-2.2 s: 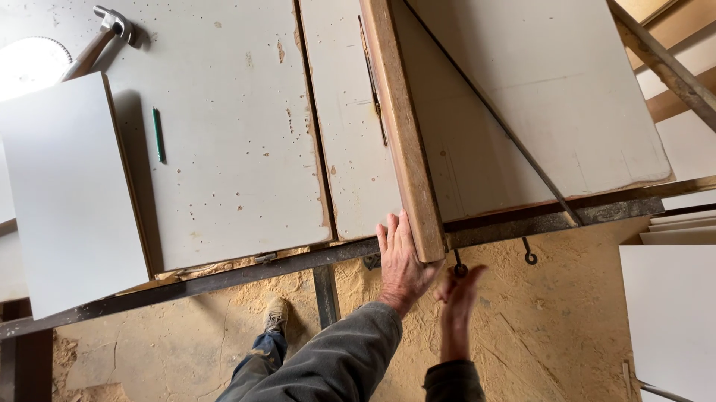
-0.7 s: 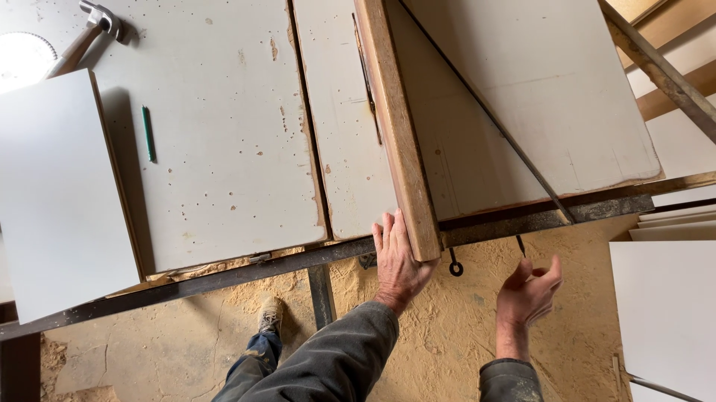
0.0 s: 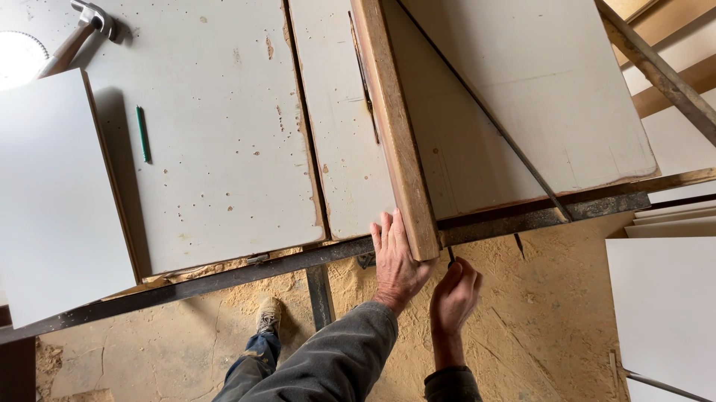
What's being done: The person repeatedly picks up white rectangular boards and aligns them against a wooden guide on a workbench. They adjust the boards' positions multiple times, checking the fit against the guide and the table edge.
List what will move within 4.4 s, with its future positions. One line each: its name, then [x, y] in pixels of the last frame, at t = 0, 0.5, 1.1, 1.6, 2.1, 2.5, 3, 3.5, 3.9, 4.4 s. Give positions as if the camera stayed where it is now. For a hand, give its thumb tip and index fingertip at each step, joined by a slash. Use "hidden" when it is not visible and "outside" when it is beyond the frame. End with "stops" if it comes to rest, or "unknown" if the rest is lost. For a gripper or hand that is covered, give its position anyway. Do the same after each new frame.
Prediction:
left hand: [435, 249]/[394, 211] [436, 249]/[395, 212] [436, 250]/[394, 212] [436, 250]/[394, 212] [435, 248]/[396, 212] [433, 247]/[390, 212] [425, 244]/[388, 210] [426, 245]/[388, 211] [423, 245]/[384, 211] [424, 250]/[378, 212]
right hand: [456, 265]/[456, 260] [445, 265]/[464, 263] [458, 261]/[455, 267] [458, 266]/[451, 267] [457, 271]/[455, 258] [470, 292]/[481, 285] [501, 260]/[522, 256] [526, 245]/[503, 261] [519, 244]/[506, 256] [480, 274]/[482, 273]

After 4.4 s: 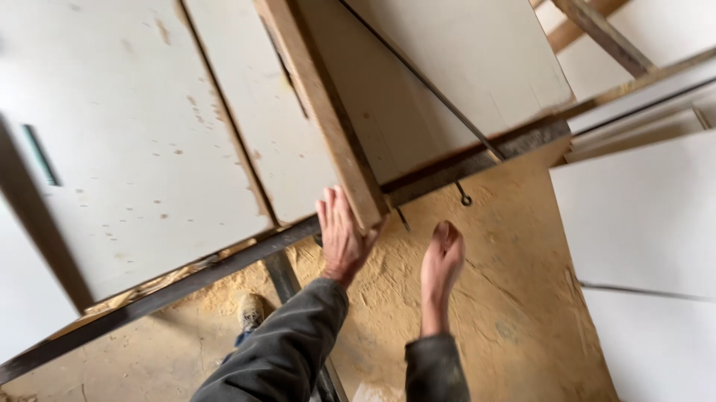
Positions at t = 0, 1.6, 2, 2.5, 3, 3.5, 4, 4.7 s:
white rectangular board: [25, 274] [3, 207] [39, 225] outside outside outside stops
small white square board: hidden outside outside outside outside outside outside [136, 314]
left hand: [383, 213]/[332, 185] outside outside/[33, 271] outside outside outside outside [30, 339]/outside
right hand: [439, 225]/[442, 224] [246, 362]/[266, 345] [92, 314]/[124, 286] outside/[35, 262] outside outside outside [167, 357]/[175, 329]

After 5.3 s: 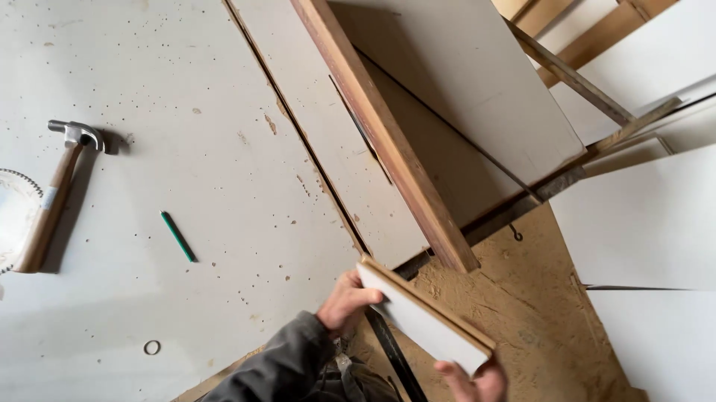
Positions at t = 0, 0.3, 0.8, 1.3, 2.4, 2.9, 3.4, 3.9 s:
small white square board: [425, 317] [411, 217] [390, 156] [379, 141] [355, 88] [344, 69] [319, 37] [271, 238]
left hand: [381, 298]/[390, 289] [413, 247]/[387, 207] [413, 197]/[385, 167] [408, 180]/[378, 157] [388, 130]/[359, 110] [376, 110]/[349, 90] [349, 90]/[325, 70] [213, 184]/[259, 188]
right hand: [444, 352]/[470, 319] [419, 235]/[433, 237] [391, 163]/[407, 159] [383, 149]/[397, 144] [360, 101]/[374, 92] [350, 82]/[365, 71] [322, 44]/[334, 38] [262, 279]/[271, 237]

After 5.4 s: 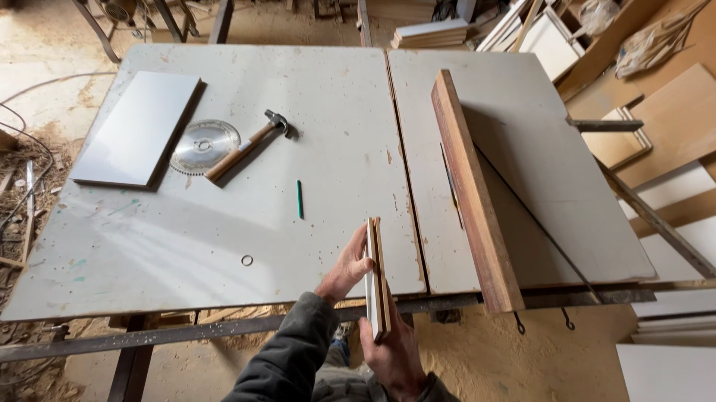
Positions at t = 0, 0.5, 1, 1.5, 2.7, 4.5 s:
small white square board: [377, 278] [376, 269] [374, 268] [373, 270] [379, 287] [262, 241]
left hand: [369, 262]/[377, 222] [369, 260]/[374, 223] [369, 257]/[374, 227] [366, 258]/[372, 232] [376, 295]/[364, 220] [223, 198]/[248, 207]
right hand: [364, 322]/[384, 280] [364, 312]/[382, 272] [365, 311]/[378, 281] [363, 308]/[374, 293] [371, 322]/[385, 280] [261, 273]/[272, 256]

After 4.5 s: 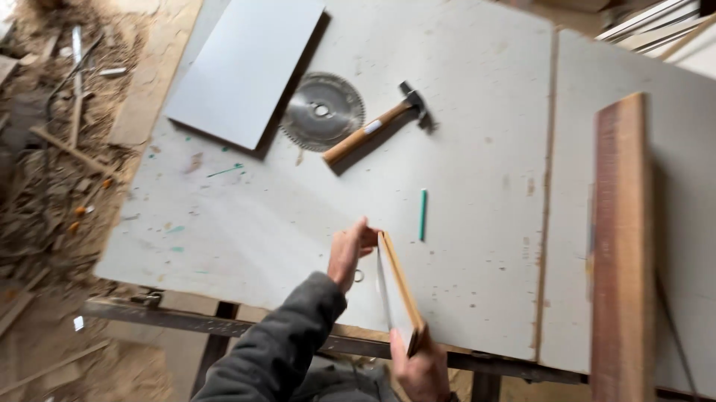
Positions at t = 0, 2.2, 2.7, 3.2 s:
left hand: [360, 219]/[379, 231] outside outside outside
right hand: [397, 333]/[408, 311] outside outside outside

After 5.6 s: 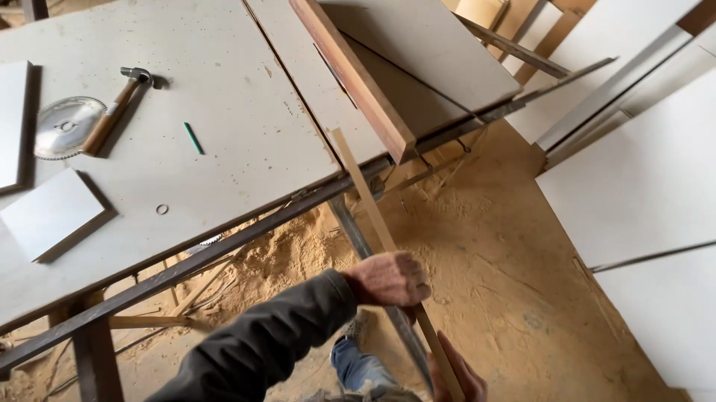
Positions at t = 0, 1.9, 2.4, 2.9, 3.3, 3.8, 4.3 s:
white rectangular board: [397, 262] [406, 153] [407, 150] [415, 156] [410, 146] [399, 130] [393, 118]
left hand: [419, 314]/[411, 292] [378, 139]/[351, 108] [379, 136]/[352, 106] [379, 133]/[352, 103] [376, 127]/[349, 98] [370, 120]/[345, 91] [368, 119]/[343, 88]

